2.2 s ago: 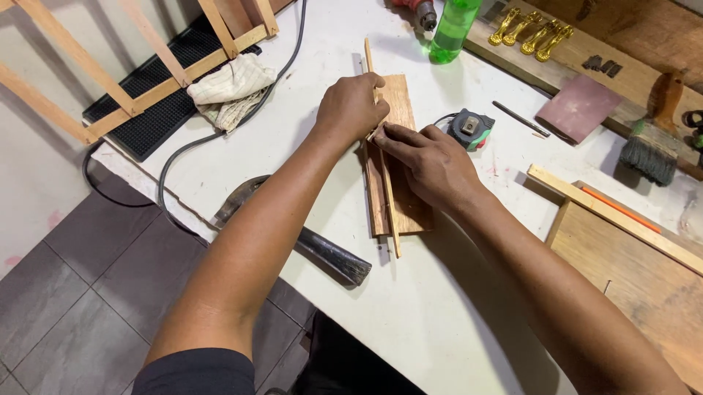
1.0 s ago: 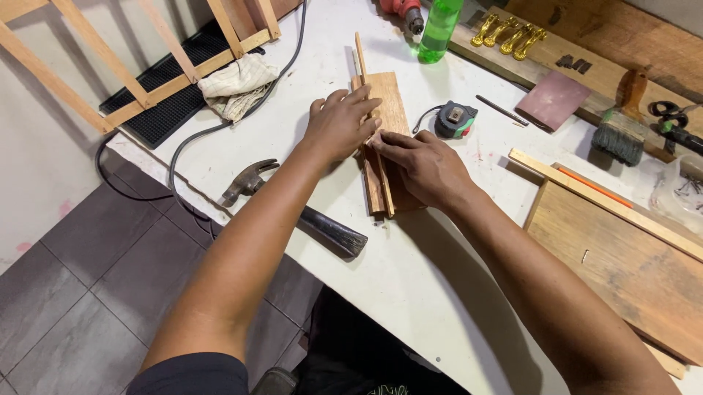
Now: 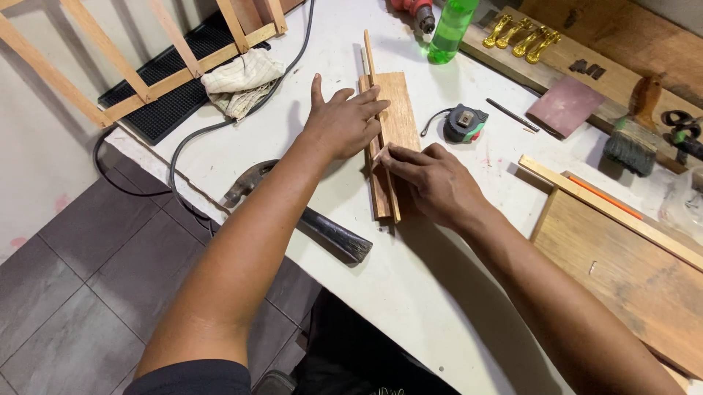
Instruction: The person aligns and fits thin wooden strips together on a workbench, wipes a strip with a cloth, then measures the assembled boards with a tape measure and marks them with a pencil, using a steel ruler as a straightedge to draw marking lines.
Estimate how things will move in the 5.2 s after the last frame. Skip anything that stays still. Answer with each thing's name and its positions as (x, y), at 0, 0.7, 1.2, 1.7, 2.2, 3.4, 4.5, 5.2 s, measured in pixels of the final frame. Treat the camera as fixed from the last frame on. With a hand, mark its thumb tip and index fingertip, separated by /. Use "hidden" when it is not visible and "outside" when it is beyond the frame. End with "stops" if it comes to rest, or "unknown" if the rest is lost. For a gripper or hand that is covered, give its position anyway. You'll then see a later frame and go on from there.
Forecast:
small folded sandpaper: (380, 156) (381, 114) (381, 171) (380, 109) (408, 158) (376, 170) (416, 161) (396, 147)
left hand: (372, 117)/(385, 101) (371, 116)/(386, 102) (363, 115)/(378, 98) (376, 109)/(382, 96) (372, 115)/(372, 91) (377, 146)/(365, 126) (381, 134)/(374, 100) (388, 163)/(386, 117)
right hand: (403, 184)/(379, 157) (399, 142)/(379, 116) (405, 194)/(379, 171) (401, 142)/(379, 116) (415, 181)/(408, 153) (392, 136)/(398, 110) (421, 165)/(424, 150) (397, 156)/(401, 134)

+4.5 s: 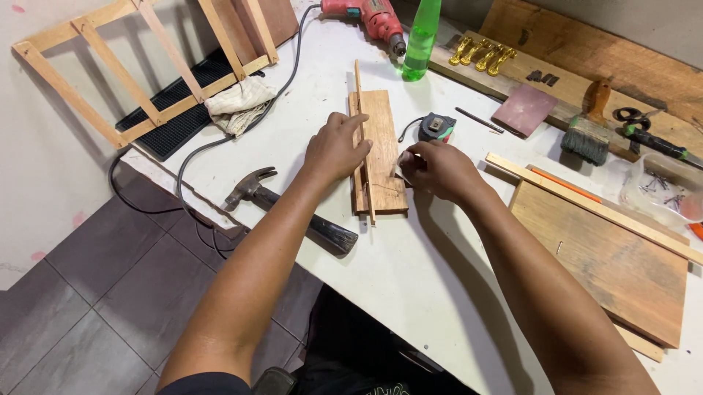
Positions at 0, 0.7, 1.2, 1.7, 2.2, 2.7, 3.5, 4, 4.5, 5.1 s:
small folded sandpaper: (402, 167) (384, 155) (370, 140) (368, 139) (366, 119) (363, 151) (365, 149) (360, 106) (367, 154) (388, 140)
left hand: (370, 144)/(363, 116) (378, 170)/(375, 130) (383, 178)/(360, 120) (382, 177)/(353, 125) (382, 178)/(354, 124) (373, 174)/(344, 126) (377, 176)/(348, 126) (378, 175)/(352, 119) (373, 172)/(346, 120) (378, 142)/(372, 121)
right hand: (406, 170)/(409, 157) (385, 163)/(388, 143) (383, 169)/(368, 135) (385, 167)/(365, 134) (380, 138)/(367, 116) (378, 165)/(359, 146) (380, 167)/(362, 147) (371, 128)/(362, 105) (382, 170)/(366, 152) (406, 156)/(391, 138)

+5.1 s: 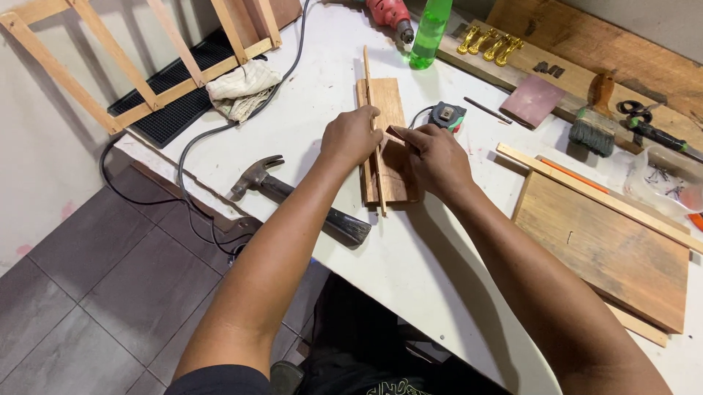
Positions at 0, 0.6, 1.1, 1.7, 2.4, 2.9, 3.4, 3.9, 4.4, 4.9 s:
thin wooden strip: (375, 132) (376, 165) (376, 169) (373, 169) (378, 172) stops
small folded sandpaper: (392, 132) (392, 140) (370, 146) (367, 145) (367, 142) (349, 113) (344, 92) (340, 86) (347, 107) (338, 73)
small light wooden plank: (389, 140) (390, 177) stops
left hand: (381, 133)/(374, 112) (385, 173)/(377, 146) (384, 171)/(344, 118) (371, 172)/(338, 119) (384, 174)/(343, 119) (373, 149)/(348, 121) (376, 149)/(342, 118) stops
right hand: (411, 147)/(395, 129) (403, 152)/(394, 136) (387, 163)/(368, 144) (381, 166)/(366, 150) (382, 165)/(367, 145) (372, 136)/(354, 113) (362, 113)/(345, 92) (362, 107)/(341, 86) (367, 132)/(346, 108) (353, 94)/(336, 73)

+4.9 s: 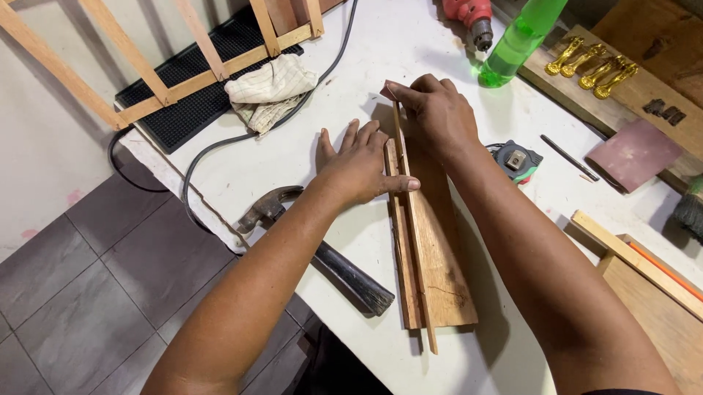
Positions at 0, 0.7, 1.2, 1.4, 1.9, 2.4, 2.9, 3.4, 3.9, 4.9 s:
thin wooden strip: (413, 219) (415, 233) (401, 203) (400, 206) (416, 217) (420, 221) (440, 219) (430, 189) (447, 184) (396, 185)
small folded sandpaper: (390, 92) (436, 133) (452, 106) (454, 114) stops
small light wooden plank: (429, 227) (429, 227) (429, 227) (429, 227) (429, 227) (431, 229) (427, 228) (421, 192) stops
left hand: (419, 191)/(383, 137) (424, 151)/(422, 109) (439, 95)/(443, 97) (445, 99)/(443, 80) (401, 180)/(397, 146) (400, 186)/(403, 153) (415, 200)/(392, 142) (407, 163)/(393, 118) (441, 119)/(440, 126) (358, 168)/(353, 149)
right hand: (403, 115)/(386, 86) (450, 146)/(450, 134) (464, 110)/(472, 114) (464, 110)/(485, 94) (409, 179)/(426, 183) (396, 183)/(424, 182) (439, 176)/(451, 177) (431, 141)/(440, 147) (451, 132)/(446, 152) (397, 168)/(391, 147)

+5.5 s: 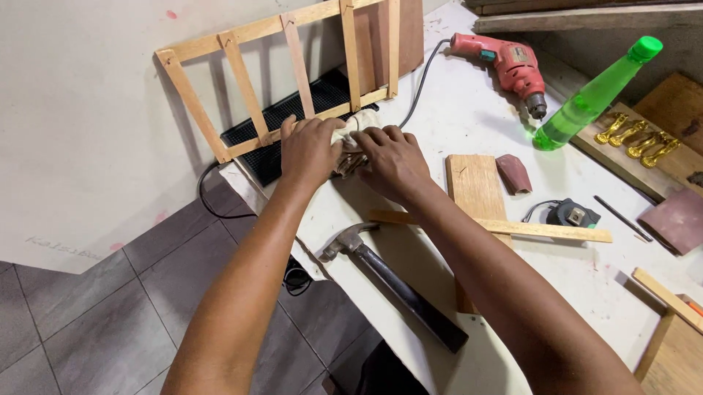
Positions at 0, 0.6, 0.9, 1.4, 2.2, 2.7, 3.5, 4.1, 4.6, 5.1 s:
thin wooden strip: (489, 226) (489, 226) (517, 240) outside outside outside outside outside outside (634, 265)
white cloth rag: (354, 137) (434, 154) (480, 201) (673, 299) outside outside outside outside (559, 241) (657, 290)
left hand: (339, 144)/(339, 125) (403, 133)/(404, 124) (424, 227)/(433, 207) (620, 315)/(603, 291) outside outside outside outside (548, 252)/(545, 215) (610, 272)/(647, 262)
right hand: (364, 172)/(354, 134) (439, 164)/(456, 137) (489, 222)/(501, 179) (654, 312)/(685, 292) outside outside outside outside (699, 346)/outside (637, 288)/(629, 271)

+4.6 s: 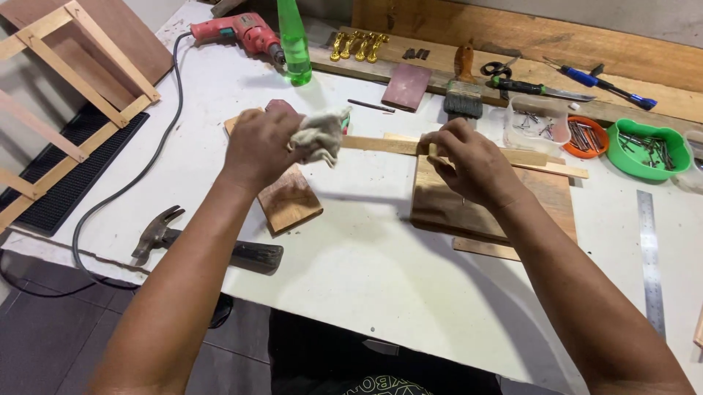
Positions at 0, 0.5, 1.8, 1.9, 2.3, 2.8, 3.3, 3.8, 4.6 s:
thin wooden strip: (412, 148) (360, 127) (268, 155) (260, 155) (260, 155) (260, 155) (290, 135) (411, 145) (510, 205)
white cloth rag: (317, 137) (373, 135) (252, 138) (243, 131) (178, 128) (132, 163) stops
left hand: (317, 150)/(299, 123) (353, 141)/(359, 119) (249, 148)/(238, 134) (237, 138)/(223, 115) (165, 141)/(140, 110) (219, 174)/(213, 150) (233, 163)/(231, 150) (335, 146)/(335, 142) (442, 196)/(440, 183)
right hand: (431, 161)/(426, 138) (387, 145)/(381, 136) (287, 159)/(283, 143) (266, 146)/(258, 126) (178, 128)/(179, 122) (228, 150)/(219, 133) (285, 153)/(283, 141) (388, 149)/(391, 144) (498, 210)/(496, 197)

